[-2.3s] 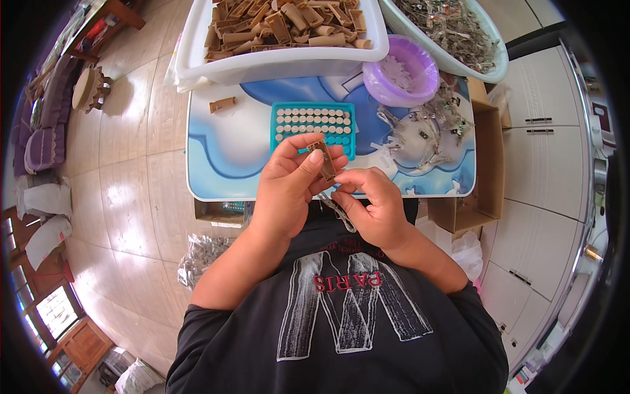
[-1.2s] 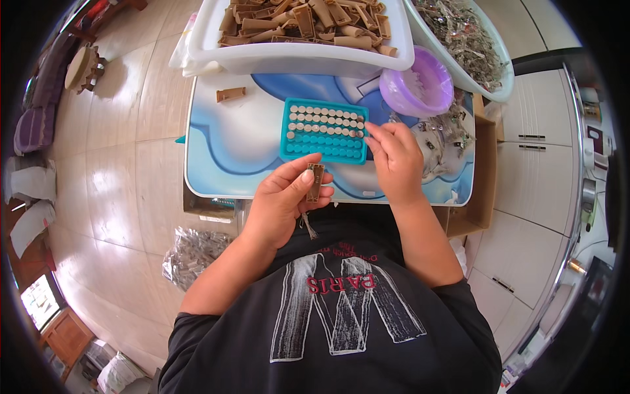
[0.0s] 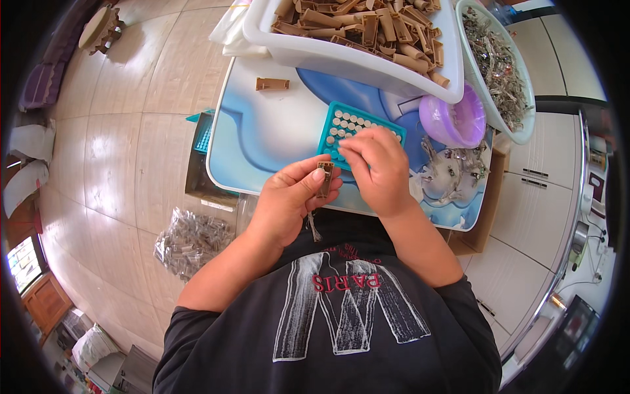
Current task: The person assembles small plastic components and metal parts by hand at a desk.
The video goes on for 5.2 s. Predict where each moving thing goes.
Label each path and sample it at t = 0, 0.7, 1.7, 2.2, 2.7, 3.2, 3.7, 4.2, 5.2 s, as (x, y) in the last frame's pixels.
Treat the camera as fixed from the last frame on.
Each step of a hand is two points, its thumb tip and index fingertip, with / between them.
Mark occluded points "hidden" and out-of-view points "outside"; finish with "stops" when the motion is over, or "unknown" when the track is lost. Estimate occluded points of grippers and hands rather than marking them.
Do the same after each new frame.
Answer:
brown casing half with wire: (324, 179) (318, 177) (319, 173) (318, 175) (315, 177) (302, 179) (298, 173) (364, 187) (376, 191)
brown plastic casing half: (273, 85) (273, 85) (273, 85) (273, 85) (273, 85) (273, 82) (315, 117) (388, 192) (385, 190)
silver button battery: (331, 141) (323, 168) hidden hidden hidden hidden hidden hidden hidden
silver button battery: (334, 131) (334, 131) (331, 132) (320, 161) hidden hidden hidden hidden hidden
left hand: (319, 169)/(328, 159) (313, 165)/(323, 158) (313, 161)/(324, 155) (312, 161)/(323, 155) (312, 161)/(324, 156) (297, 164)/(309, 163) (296, 161)/(306, 154) (368, 169)/(375, 169) (382, 198)/(381, 162)
right hand: (343, 153)/(347, 147) (331, 169)/(337, 163) (337, 139)/(340, 132) (329, 163)/(336, 160) (324, 163)/(330, 160) (282, 90)/(290, 79) (318, 133)/(316, 103) (381, 213)/(395, 173) (378, 217)/(391, 179)

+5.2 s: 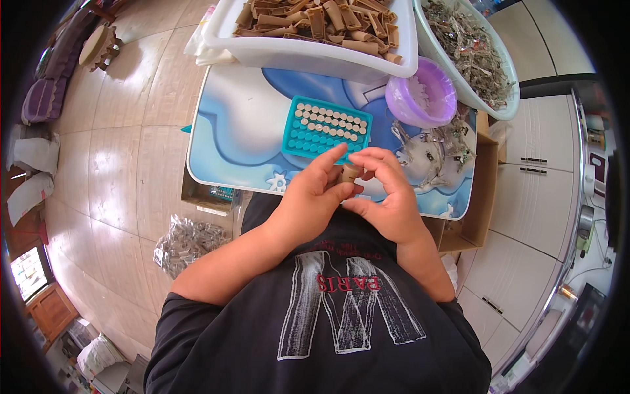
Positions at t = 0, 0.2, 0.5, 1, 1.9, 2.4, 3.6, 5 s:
brown casing half with wire: (343, 176) (353, 182) (366, 181) (345, 184) (341, 176) (347, 182) (349, 188) (353, 192)
brown plastic casing half: (350, 174) (357, 183) (369, 183) (349, 183) (343, 176) (350, 183) (351, 189) (355, 193)
small white plastic tab: hidden hidden hidden hidden (392, 174) (391, 182) (364, 182) hidden
left hand: (349, 183)/(347, 149) (356, 195)/(350, 148) (356, 197)/(353, 180) (347, 184)/(354, 173) (341, 169)/(348, 160) (344, 166)/(357, 163) (346, 172)/(358, 176) (353, 177)/(365, 181)
right hand: (346, 202)/(354, 162) (357, 192)/(361, 164) (382, 187)/(380, 166) (388, 182)/(390, 170) (374, 210)/(391, 175) (393, 192)/(393, 179) (373, 195)/(374, 186) (369, 193)/(375, 187)

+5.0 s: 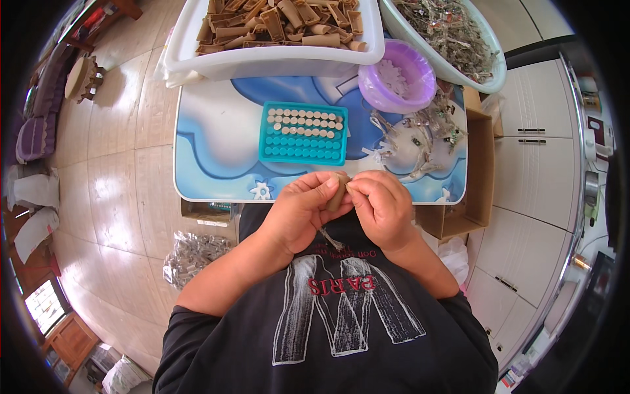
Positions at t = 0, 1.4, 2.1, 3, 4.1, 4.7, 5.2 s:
brown casing half with wire: (335, 191) (510, 190) hidden hidden hidden hidden hidden
brown plastic casing half: (337, 192) (511, 190) hidden hidden hidden hidden hidden
handful of brown casing halves: hidden hidden (250, 16) (190, 0) (235, 125) stops
bagged LED wire bundle: hidden hidden hidden (455, 149) (517, 106) hidden hidden
LED wire with circuit board: (381, 124) (381, 124) (381, 124) (381, 124) (381, 124) (381, 124) (386, 136)
left hand: (332, 176)/(347, 178) (265, 2)/outside (264, 24)/outside outside (239, 147)/(240, 106) (223, 129)/(215, 105) (231, 129)/(234, 111)
right hand: (352, 190)/(357, 183) (521, 196)/(518, 190) (403, 159)/(412, 146) (463, 149)/(456, 138) (523, 119)/(519, 103) (407, 156)/(415, 155) (406, 157)/(405, 151)

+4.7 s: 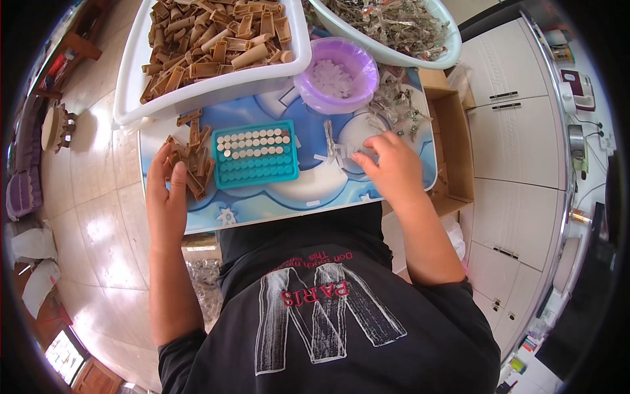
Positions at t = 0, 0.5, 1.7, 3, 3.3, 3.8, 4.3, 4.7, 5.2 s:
LED wire with circuit board: (331, 141) (335, 139) (287, 205) (270, 249) (262, 257) (265, 250) (260, 248) (257, 253) (257, 253)
brown plastic casing half: hidden hidden (173, 199) (176, 190) (199, 194) (264, 204) (265, 211) stops
left hand: (180, 166)/(170, 144) (183, 167)/(182, 150) (289, 214)/(292, 193) (181, 192)/(174, 185) (209, 202)/(204, 185) (260, 200)/(274, 183) (258, 201)/(271, 183) (262, 203)/(273, 187) (264, 204)/(275, 187)
right hand: (364, 152)/(373, 149) (365, 154)/(361, 148) (305, 208)/(305, 200) (293, 203)/(292, 201) (279, 213)/(276, 210) (279, 202)/(278, 198) (282, 196)/(278, 192) (281, 197)/(277, 194) (281, 195)/(284, 194)

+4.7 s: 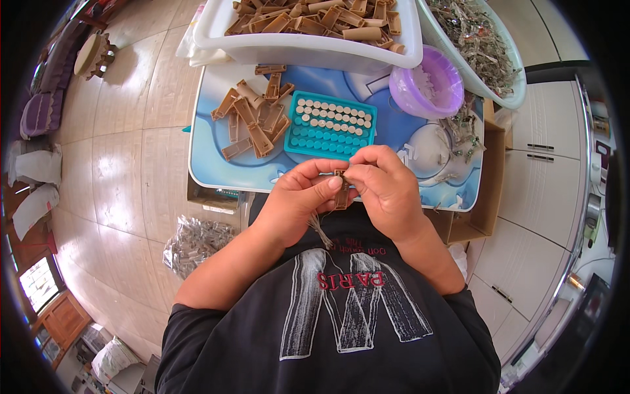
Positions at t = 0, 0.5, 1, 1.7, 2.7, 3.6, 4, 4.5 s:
LED wire with circuit board: (320, 227) (321, 227) (320, 227) (319, 216) (328, 206) (326, 210) (329, 203) (329, 201)
brown plastic casing half: (341, 190) (343, 190) (342, 192) (330, 177) (327, 171) (320, 179) (324, 173) (324, 172)
silver button battery: hidden hidden (359, 131) (359, 131) (359, 131) (359, 131) (348, 148) hidden
left hand: (335, 177)/(346, 165) (337, 178)/(348, 165) (336, 176)/(348, 165) (325, 165)/(331, 158) (319, 159)/(322, 150) (312, 166)/(319, 157) (317, 160)/(325, 154) (319, 163)/(324, 154)
right hand: (354, 177)/(353, 172) (355, 175)/(361, 175) (355, 176)/(360, 175) (338, 191)/(359, 178) (336, 198)/(334, 188) (362, 146)/(363, 134) (355, 150)/(362, 146) (348, 156)/(349, 147)

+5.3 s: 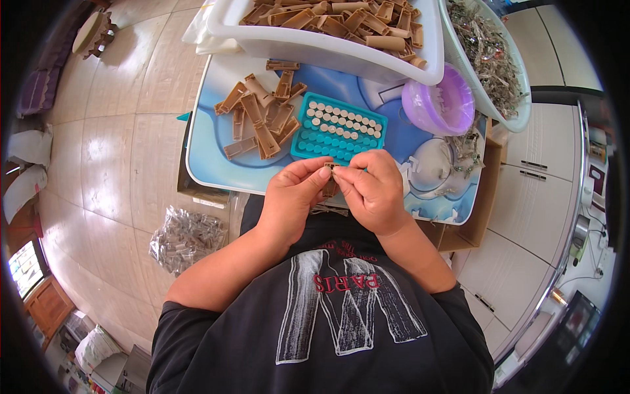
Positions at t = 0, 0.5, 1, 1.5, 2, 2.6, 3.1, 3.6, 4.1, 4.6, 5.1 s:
LED wire with circuit board: (331, 209) (330, 209) (328, 210) (309, 219) (294, 224) (309, 227) (342, 221) (346, 229) (342, 223) hidden hidden
brown plastic casing half: (329, 180) (328, 182) (327, 183) (303, 188) (285, 192) (295, 189) (335, 186) (346, 190) (344, 194) (356, 196) (365, 200)
silver button battery: (354, 136) (355, 136) (329, 172) hidden hidden hidden hidden hidden hidden hidden hidden
brown plastic casing half: (268, 141) (268, 141) (268, 141) (268, 141) (268, 140) (323, 179) (354, 180) (364, 187) (350, 194) (361, 196) (367, 201)
right hand: (341, 177)/(343, 171) (361, 142)/(362, 135) (338, 174)/(344, 171) (319, 185)/(317, 179) (290, 161)/(285, 150) (345, 167)/(339, 170) (354, 193)/(370, 162) (365, 205)/(375, 165) (356, 213)/(357, 173) (364, 207)/(368, 179) (375, 206)/(374, 190)

